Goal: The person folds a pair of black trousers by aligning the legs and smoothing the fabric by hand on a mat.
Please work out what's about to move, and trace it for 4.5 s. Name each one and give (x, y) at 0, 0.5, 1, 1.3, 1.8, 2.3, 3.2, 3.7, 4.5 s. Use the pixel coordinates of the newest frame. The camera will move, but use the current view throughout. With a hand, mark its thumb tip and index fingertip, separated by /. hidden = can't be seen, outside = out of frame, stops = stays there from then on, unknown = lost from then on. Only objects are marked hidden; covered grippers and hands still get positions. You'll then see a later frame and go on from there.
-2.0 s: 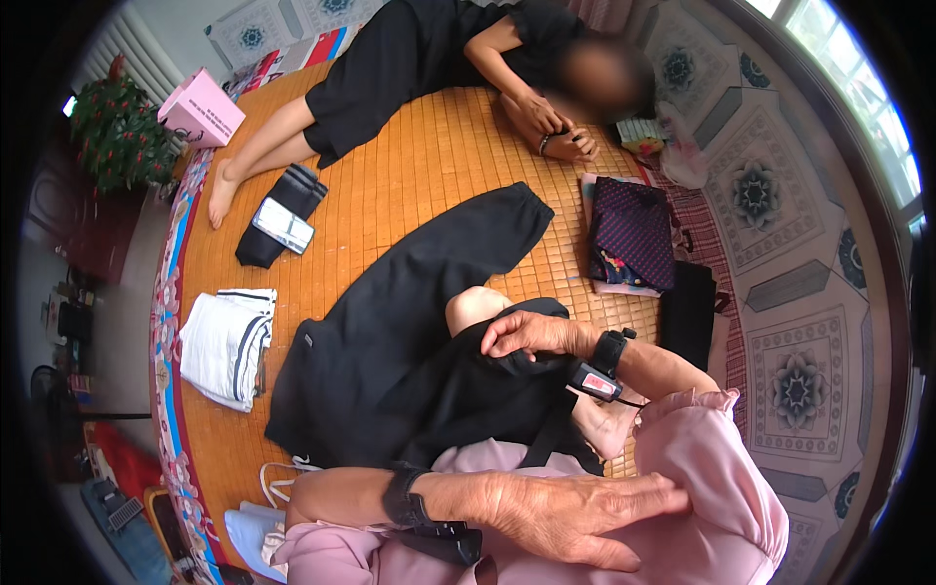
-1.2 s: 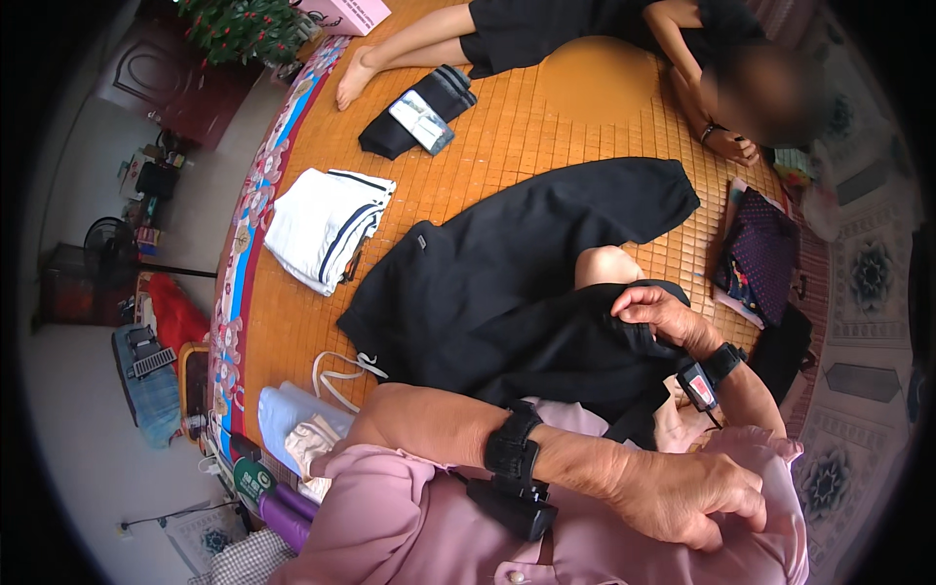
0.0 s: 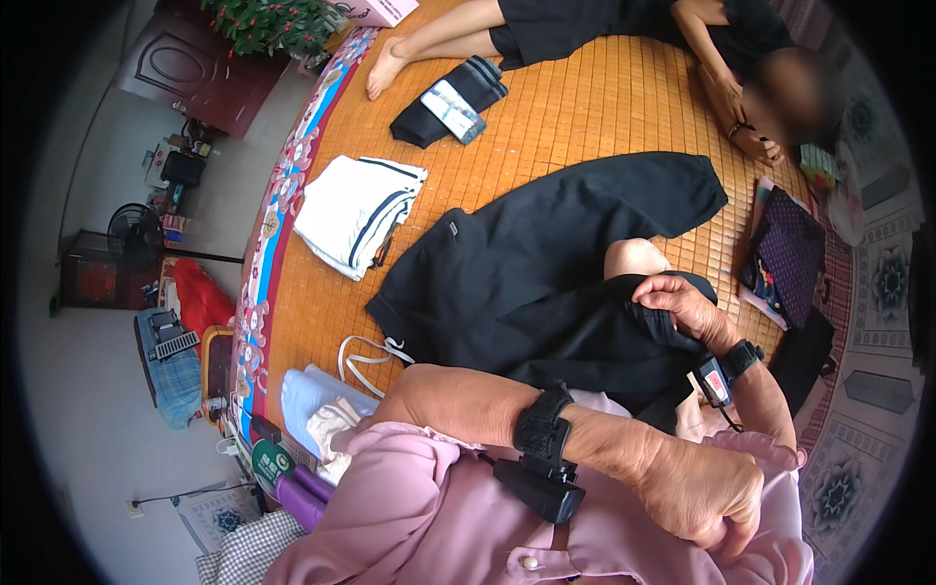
black trousers: (519, 292) (518, 294) (516, 298) (523, 286) (533, 278) (535, 289) (533, 289) (544, 286) (535, 291)
left hand: (710, 544)/(717, 561) (750, 539)/(756, 520) (742, 549)/(745, 524) (672, 383)/(664, 377) (510, 415)/(517, 385) (484, 382)/(484, 384) (465, 312)/(450, 285) (458, 296)/(451, 300) (428, 322)/(418, 317)
right hand: (645, 300)/(640, 300) (634, 296)/(628, 299) (622, 307)/(617, 308) (638, 293)/(632, 295) (795, 277)/(791, 264) (750, 266)/(748, 254) (628, 317)/(631, 305) (639, 312)/(642, 302) (634, 307)/(638, 298)

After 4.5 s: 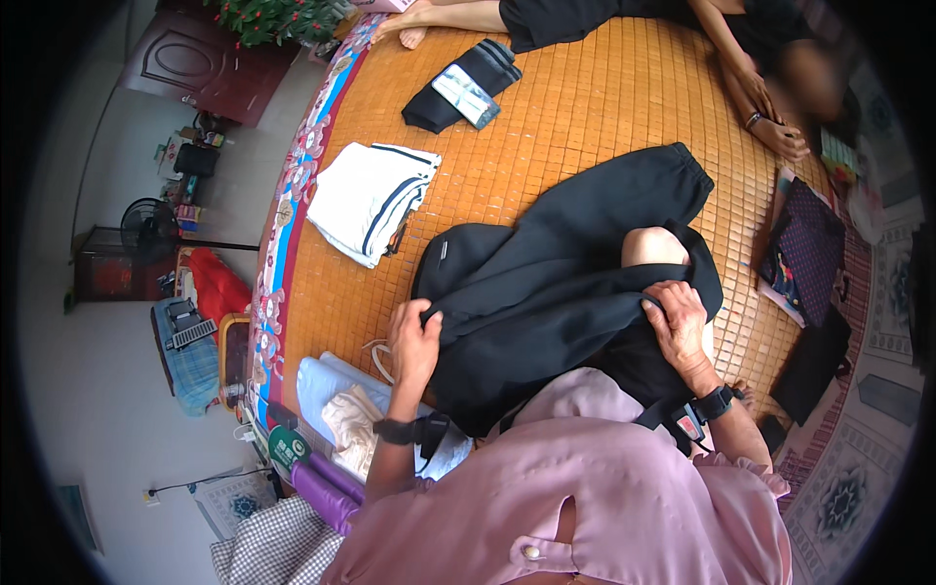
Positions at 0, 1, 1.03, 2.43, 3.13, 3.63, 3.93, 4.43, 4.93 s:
black trousers: (547, 287) (549, 294) (548, 295) (554, 324) (570, 314) (588, 305) (591, 305) (580, 325) (538, 345)
left hand: (439, 316)/(429, 311) (494, 254)/(483, 275) (493, 257)/(480, 280) (463, 314)/(452, 336) (418, 318)/(409, 318) (521, 315)/(517, 310) (482, 295)/(482, 291) (486, 283)/(485, 273) (443, 347)/(442, 341)
right hand: (648, 305)/(653, 296) (646, 309)/(652, 298) (646, 310)/(652, 298) (734, 286)/(739, 270) (677, 305)/(682, 286) (728, 292)/(741, 279) (734, 268)/(736, 267) (769, 314)/(767, 299) (793, 322)/(794, 305)

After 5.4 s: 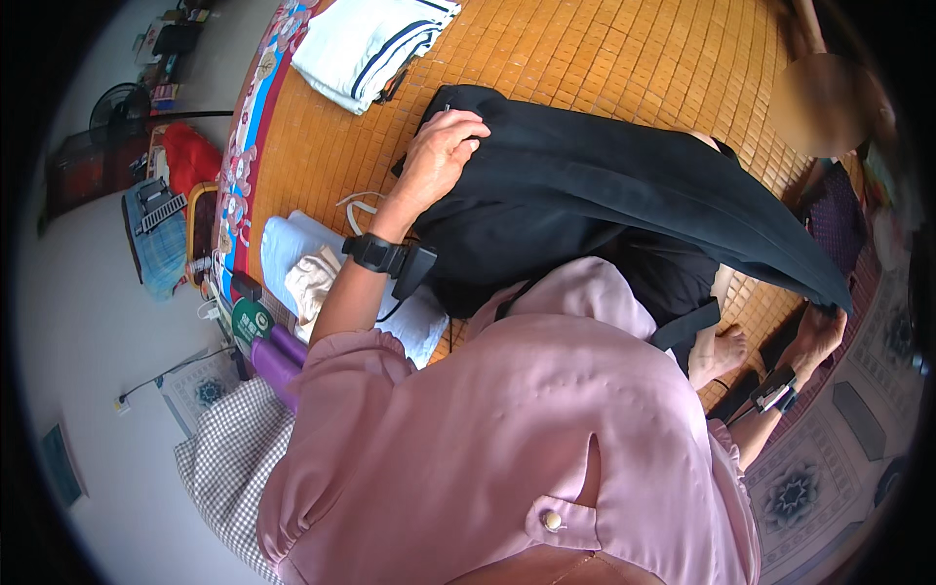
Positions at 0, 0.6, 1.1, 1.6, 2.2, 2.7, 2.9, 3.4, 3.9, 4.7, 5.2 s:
black trousers: (582, 178) (633, 163) (649, 136) (644, 169) (602, 177) (587, 176) (569, 183) (546, 185) (553, 204) (537, 231) (596, 205)
left hand: (469, 143)/(476, 132) (500, 72)/(496, 71) (377, 49)/(379, 50) (445, 91)/(413, 62) outside (523, 128)/(525, 111) (512, 134)/(514, 116) (506, 125)/(504, 110) (408, 76)/(408, 72) (313, 26)/(312, 15) (551, 61)/(537, 41)
right hand: (838, 309)/(839, 295) (824, 278)/(829, 269) (857, 236)/(868, 209) (763, 150)/(759, 125) (786, 214)/(787, 206) (746, 186)/(755, 170) (760, 157)/(761, 151) (739, 152)/(740, 136) (756, 307)/(759, 294) (756, 222)/(752, 207) (762, 268)/(762, 263)

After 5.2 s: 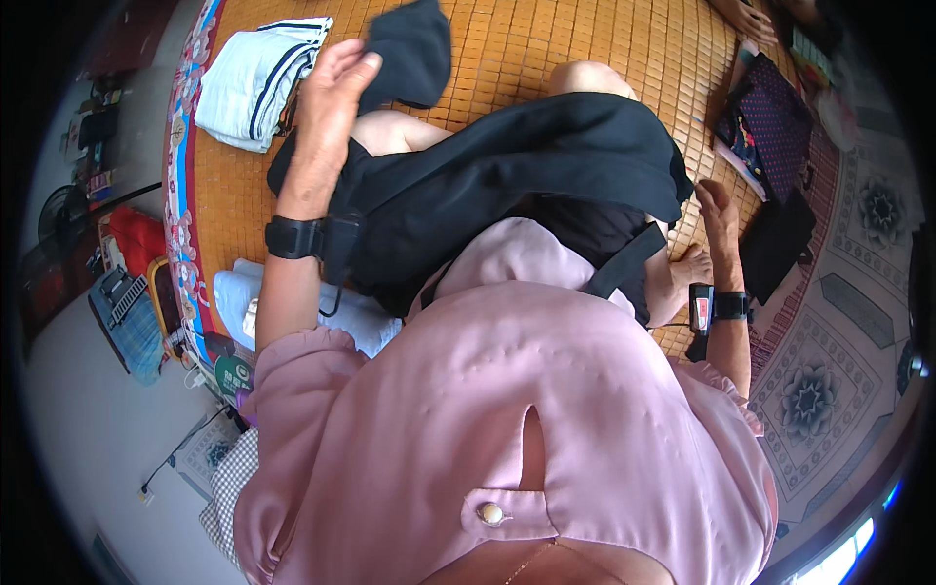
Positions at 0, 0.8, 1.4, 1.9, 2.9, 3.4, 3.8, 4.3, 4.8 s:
black trousers: (465, 178) (433, 195) (443, 191) (442, 196) (479, 186) (481, 182) (410, 182) (456, 191) (453, 162)
left hand: (370, 57)/(359, 42) (394, 304)/(390, 277) (374, 309)/(370, 302) (382, 283)/(361, 259) (380, 307)/(372, 288) (390, 313)/(380, 290) (227, 297)/(216, 287) (332, 305)/(342, 292) (442, 104)/(448, 88)
right hand: (698, 189)/(698, 185) (667, 234)/(659, 231) (670, 227)/(658, 219) (664, 211)/(647, 210) (715, 176)/(707, 173) (676, 177)/(671, 175) (799, 150)/(792, 137) (727, 200)/(724, 194) (594, 165)/(602, 141)

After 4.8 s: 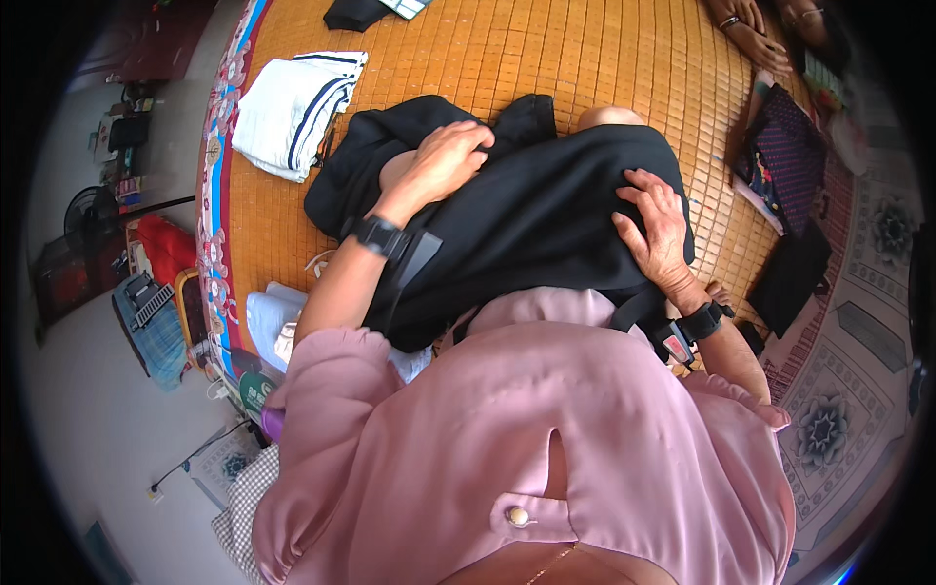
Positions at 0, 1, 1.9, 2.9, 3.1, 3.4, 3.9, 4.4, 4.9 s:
black trousers: (490, 212) (588, 194) (551, 211) (620, 202) (599, 190) (600, 182) (603, 159) (571, 187) (622, 160)
left hand: (479, 155)/(484, 139) (591, 139)/(585, 113) (458, 229)/(461, 210) (468, 279)/(484, 258) (492, 287)/(502, 266) (499, 279)/(522, 243) (358, 230)/(370, 205) (488, 222)/(499, 204) (700, 197)/(708, 166)
right hand: (618, 219)/(626, 195) (686, 187)/(666, 176) (667, 177)/(668, 172) (772, 191)/(767, 186) (733, 213)/(721, 213) (735, 196)/(709, 193) (743, 181)/(754, 160) (727, 208)/(719, 202) (729, 201)/(731, 197)

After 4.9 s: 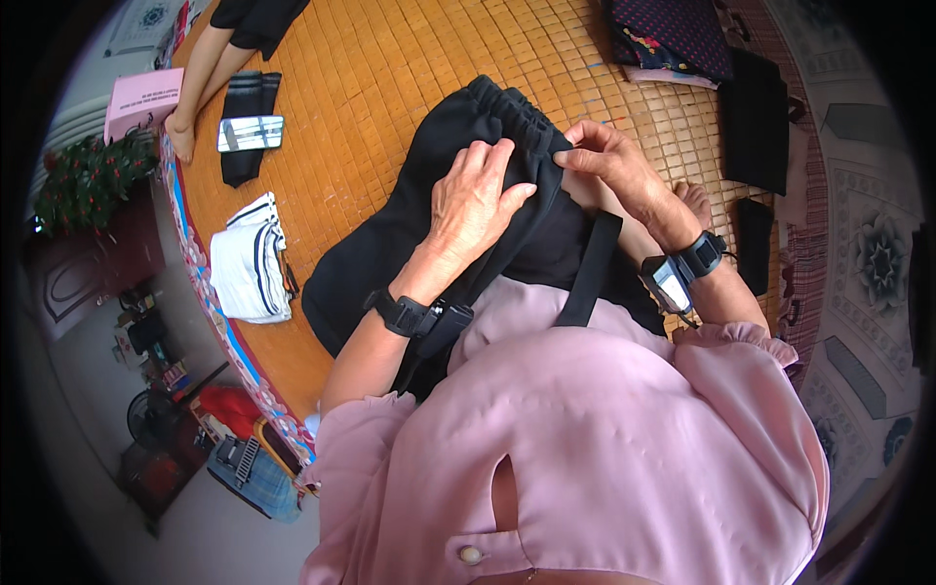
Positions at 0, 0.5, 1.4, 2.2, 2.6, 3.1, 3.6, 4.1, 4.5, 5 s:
black trousers: (412, 227) (428, 219) (435, 217) (390, 313) (467, 260) (493, 226) (449, 272) (455, 274) (506, 218) (443, 261)
left hand: (523, 186)/(508, 149) (552, 171)/(534, 149) (557, 169)/(553, 161) (354, 346)/(356, 339) (360, 403)/(364, 397) (340, 381)/(343, 378) (377, 390)/(391, 382) (380, 402)/(390, 389) (321, 357)/(318, 352) (296, 274)/(294, 273)
right hand: (562, 161)/(567, 150) (565, 152)/(568, 148) (578, 141)/(570, 139) (493, 179)/(486, 155) (788, 31)/(769, 21) (774, 83)/(765, 81) (771, 100)/(762, 98) (755, 124)/(754, 115) (781, 108)/(779, 96) (765, 110)/(760, 104)

